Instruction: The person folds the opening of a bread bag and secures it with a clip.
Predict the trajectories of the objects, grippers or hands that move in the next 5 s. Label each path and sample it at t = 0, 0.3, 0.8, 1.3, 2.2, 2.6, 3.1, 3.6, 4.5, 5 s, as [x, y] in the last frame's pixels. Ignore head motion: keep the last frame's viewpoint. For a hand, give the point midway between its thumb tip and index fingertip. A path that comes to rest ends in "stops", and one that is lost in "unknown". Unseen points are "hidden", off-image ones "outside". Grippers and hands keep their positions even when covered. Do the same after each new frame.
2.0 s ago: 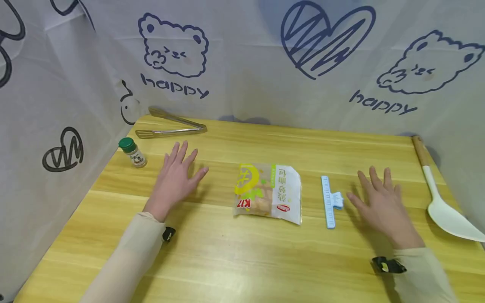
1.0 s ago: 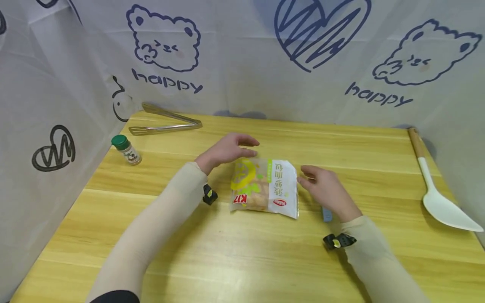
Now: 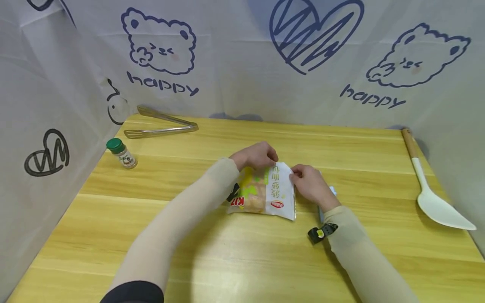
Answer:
bread bag with yellow and white print: [262, 190] [262, 190] [262, 190] [267, 183] [276, 175] [280, 174] [282, 171] [283, 175] stops
left hand: [273, 162] [271, 164] [270, 163] [270, 154] [274, 150] [277, 150] [279, 149] [279, 150] [281, 154] [284, 155]
right hand: [286, 171] [286, 171] [286, 169] [289, 158] [294, 151] [293, 152] [299, 150] [301, 155] [298, 156] [295, 158]

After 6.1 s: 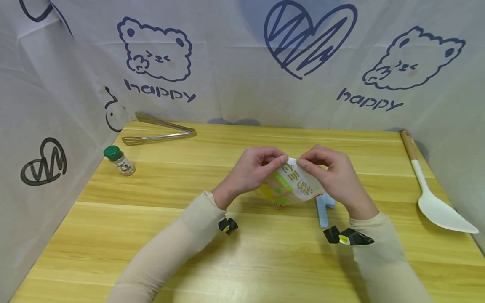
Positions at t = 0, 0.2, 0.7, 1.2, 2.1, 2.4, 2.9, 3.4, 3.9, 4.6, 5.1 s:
light blue bag clip: [324, 201] [324, 201] [324, 201] [324, 201] [324, 201] [323, 200] [324, 202] [338, 187] [337, 173] [327, 179] [326, 179]
left hand: [284, 160] [284, 160] [283, 160] [282, 162] [276, 160] [276, 159] [274, 159] [274, 159] [275, 158] [277, 160] [279, 161]
right hand: [294, 161] [294, 160] [294, 161] [296, 166] [321, 175] [322, 193] [323, 195] [335, 174] [337, 163] [328, 169] [326, 168]

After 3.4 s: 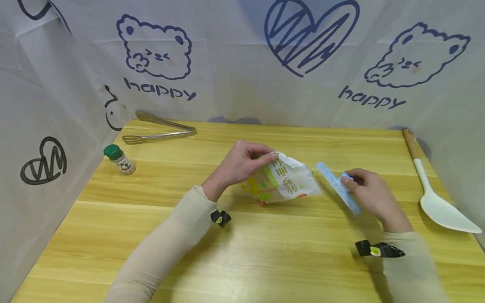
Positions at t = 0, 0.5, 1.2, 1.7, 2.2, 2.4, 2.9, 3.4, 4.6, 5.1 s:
light blue bag clip: [339, 187] [338, 173] [329, 178] [327, 179] [325, 177] [319, 176] [316, 175] [311, 173] [305, 169] [302, 166]
right hand: [336, 173] [339, 163] [329, 168] [327, 167] [323, 166] [319, 165] [315, 165] [312, 164] [306, 160] [303, 157]

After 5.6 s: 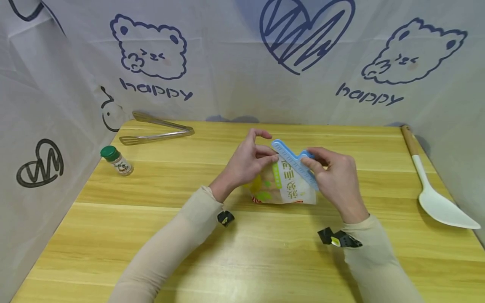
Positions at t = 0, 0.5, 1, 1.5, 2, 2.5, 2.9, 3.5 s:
bread bag with yellow and white print: [280, 179] [279, 180] [279, 177] [280, 177] [279, 177] [278, 177] [274, 181] [270, 181]
left hand: [272, 149] [274, 157] [274, 155] [274, 155] [271, 155] [253, 154] [250, 157] [249, 154]

